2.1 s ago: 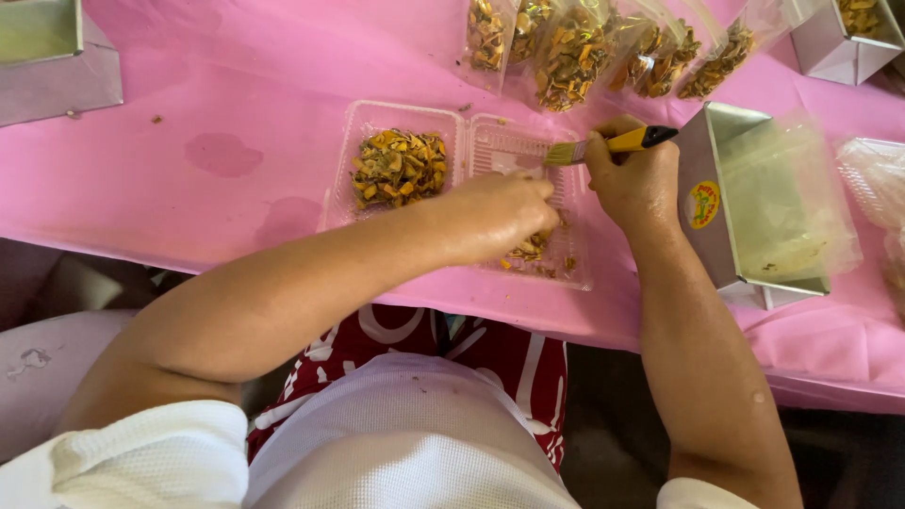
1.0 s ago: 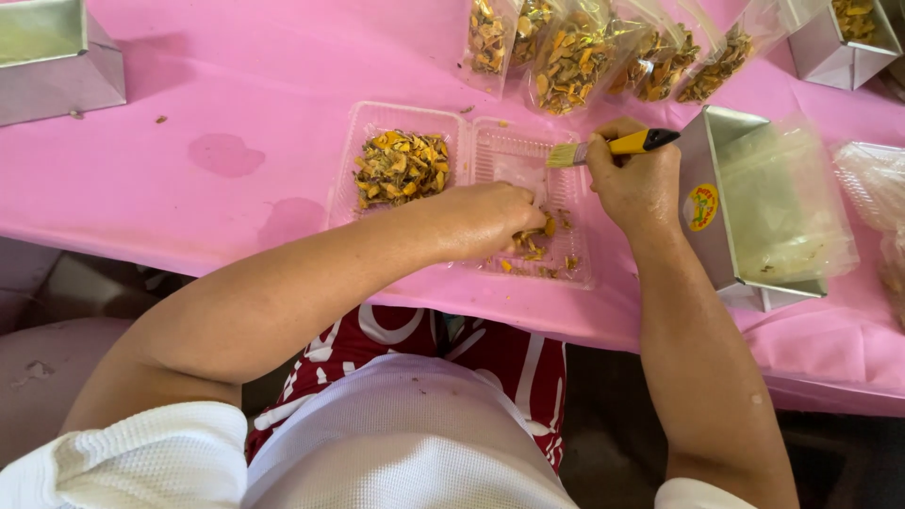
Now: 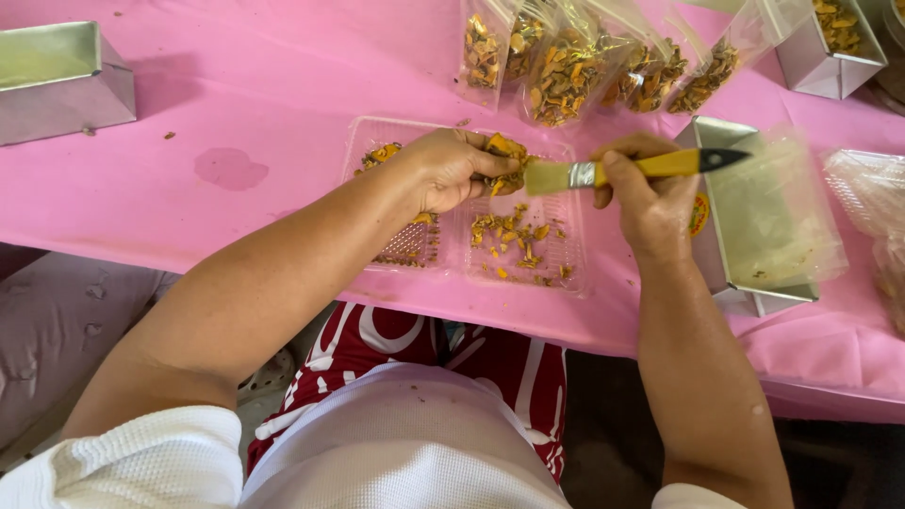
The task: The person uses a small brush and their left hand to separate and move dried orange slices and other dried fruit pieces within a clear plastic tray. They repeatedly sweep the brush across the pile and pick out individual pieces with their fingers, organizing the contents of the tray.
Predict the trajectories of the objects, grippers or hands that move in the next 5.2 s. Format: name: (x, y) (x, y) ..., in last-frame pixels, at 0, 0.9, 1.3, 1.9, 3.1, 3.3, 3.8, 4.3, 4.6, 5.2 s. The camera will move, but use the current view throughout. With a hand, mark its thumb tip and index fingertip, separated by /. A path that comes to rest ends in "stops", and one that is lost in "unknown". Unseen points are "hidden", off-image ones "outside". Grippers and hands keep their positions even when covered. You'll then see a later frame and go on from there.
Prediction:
small yellow-handled brush: (636, 168) (650, 154) (658, 152) (652, 150) (647, 146) (607, 163) (573, 176) (565, 182) (574, 207) (598, 199)
handful of dried orange pieces: (505, 164) (513, 170) (516, 183) (512, 171) hidden hidden hidden hidden hidden hidden
bunch of dried orange pieces: (512, 235) (512, 235) (512, 235) (512, 235) (512, 235) (512, 235) (512, 235) (512, 235) (512, 235) (536, 249)
left hand: (519, 168)/(517, 154) (524, 176)/(523, 161) (529, 200)/(530, 187) (522, 194)/(526, 178) (434, 187)/(452, 182) (484, 193)/(502, 186) (477, 311)/(505, 286) (485, 302)/(499, 292) (483, 296)/(501, 289) (475, 296)/(502, 290)
right hand: (606, 153)/(594, 156) (623, 139)/(614, 145) (628, 138)/(620, 143) (627, 137)/(622, 143) (620, 137)/(612, 141) (588, 159)/(584, 164) (552, 174)/(548, 160) (541, 190)/(535, 173) (544, 220)/(533, 208) (564, 209)/(555, 206)

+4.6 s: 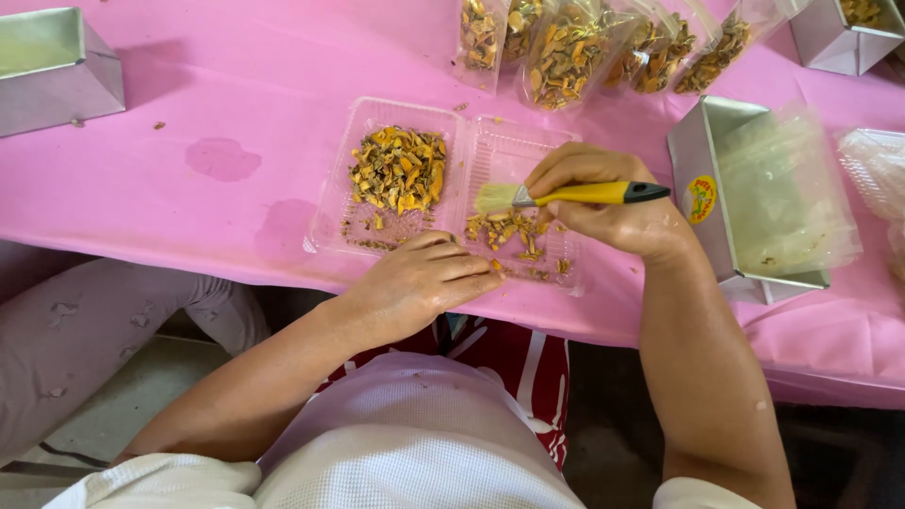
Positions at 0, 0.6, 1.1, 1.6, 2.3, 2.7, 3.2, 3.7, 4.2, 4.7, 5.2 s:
small yellow-handled brush: (571, 194) (596, 185) (600, 141) (597, 142) stops
bunch of dried orange pieces: (512, 229) (530, 238) (532, 251) (532, 251) (532, 251) (532, 251) (532, 251) (532, 251) (532, 251) (532, 251) (550, 264)
left hand: (478, 288)/(497, 280) (470, 288)/(498, 281) (536, 217)/(548, 210) (524, 213)/(536, 220) (519, 235)/(531, 249) (533, 205)/(513, 228) (512, 214)/(506, 227) (496, 186)/(533, 178) (389, 41)/(405, 27) (501, 231)/(505, 242) (552, 258)/(555, 255)
right hand: (539, 208)/(529, 196) (560, 196)/(551, 193) (583, 139)/(573, 139) (581, 139)/(571, 138) (580, 139)/(569, 137) (580, 140)/(568, 138) (579, 141)/(569, 139) (578, 140)/(569, 138) (581, 140)/(574, 143) (575, 141)/(567, 138) (574, 141)/(566, 138)

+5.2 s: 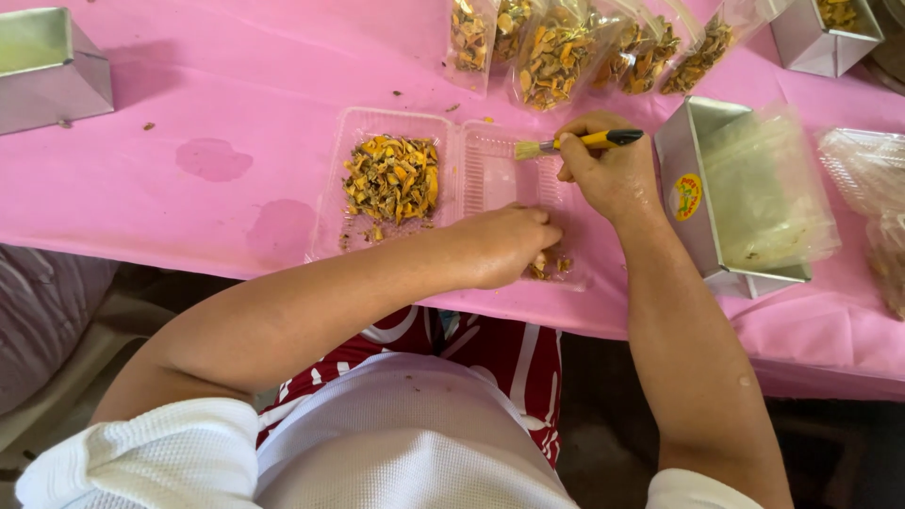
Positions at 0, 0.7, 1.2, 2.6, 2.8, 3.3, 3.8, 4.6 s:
small yellow-handled brush: (577, 143) (577, 144) (579, 144) (635, 127) (630, 127) (628, 128) (623, 129) (593, 139)
clear plastic clamshell tray: (454, 197) (454, 197) (454, 197) (454, 197) (454, 197) (454, 197) (454, 197) (437, 207)
bunch of dried orange pieces: (539, 262) (527, 267) (524, 251) (425, 140) (413, 151) hidden hidden hidden
pinch of small dried orange bits: hidden hidden hidden (512, 253) (512, 253) (512, 253) (512, 253) (519, 285)
left hand: (542, 257)/(544, 254) (524, 271)/(533, 285) (517, 249)/(535, 261) (430, 155)/(448, 134) (392, 161)/(431, 112) (381, 165)/(427, 135) (435, 161)/(434, 183) (493, 274)/(523, 275)
right hand: (561, 142)/(554, 139) (560, 142)/(552, 137) (563, 141)/(554, 139) (617, 108)/(614, 125) (615, 107)/(608, 129) (612, 110)/(605, 129) (609, 114)/(600, 131) (582, 123)/(575, 144)

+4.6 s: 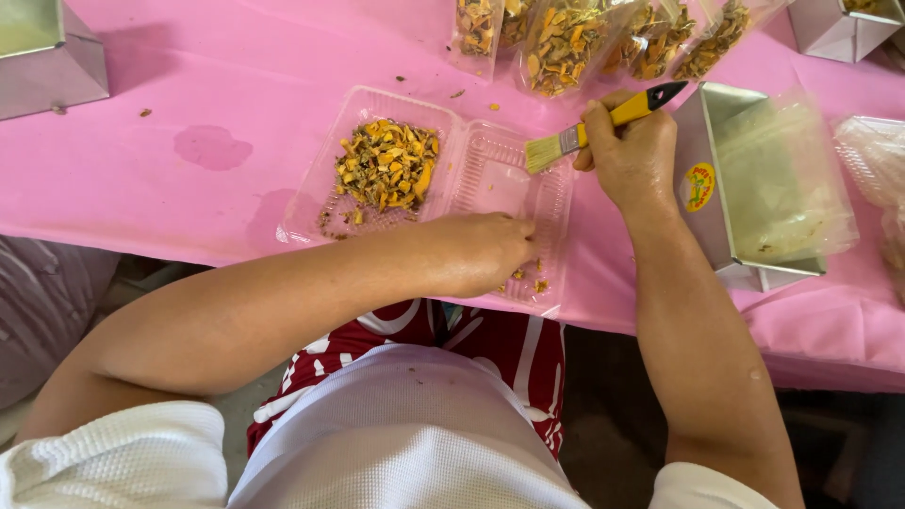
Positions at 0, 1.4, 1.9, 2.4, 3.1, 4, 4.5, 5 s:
small yellow-handled brush: (604, 124) (601, 124) (602, 122) (601, 124) (599, 122) (598, 121) (603, 121) (638, 115)
pinch of small dried orange bits: (525, 276) (551, 280) (533, 277) (477, 255) (498, 252) (499, 258) (501, 254) (505, 138)
left hand: (498, 264)/(529, 265) (514, 260)/(541, 284) (516, 266)/(524, 286) (434, 234)/(465, 261) (489, 244)/(509, 251) (493, 258)/(483, 266) (477, 256)/(485, 260) (511, 132)/(515, 121)
right hand: (592, 107)/(584, 129) (593, 110)/(582, 119) (593, 108)/(584, 126) (592, 109)/(583, 123) (591, 113)/(581, 116) (590, 113)/(580, 119) (593, 112)/(581, 117) (631, 89)/(619, 102)

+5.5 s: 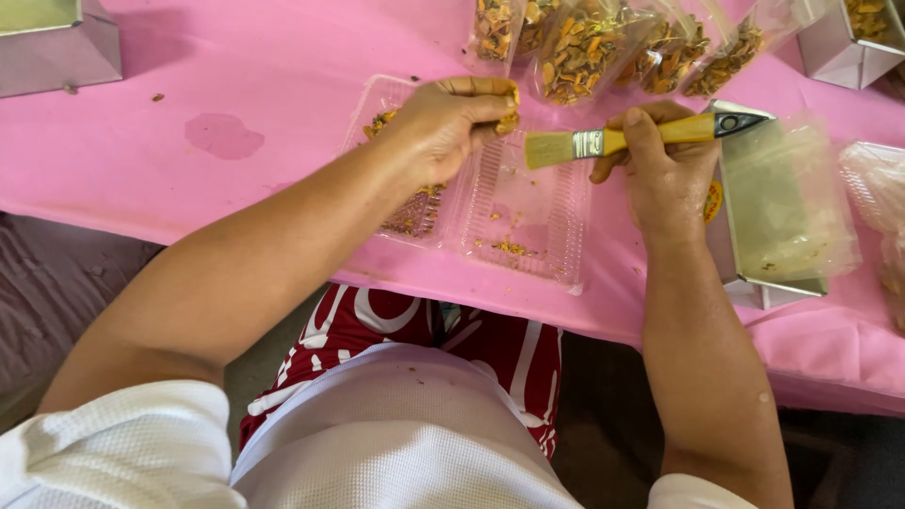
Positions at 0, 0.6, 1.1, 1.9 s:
small yellow-handled brush: (648, 136) (570, 154) (579, 170) (578, 175)
clear plastic clamshell tray: (464, 181) (464, 181) (506, 166) (509, 163)
pinch of small dried orange bits: (508, 113) (416, 115) hidden hidden
left hand: (507, 109)/(511, 93) (371, 126)/(432, 106) (445, 145)/(465, 140) (427, 107)/(488, 95)
right hand: (631, 109)/(617, 127) (548, 160)/(547, 150) (599, 196)/(567, 181) (784, 190)/(808, 162)

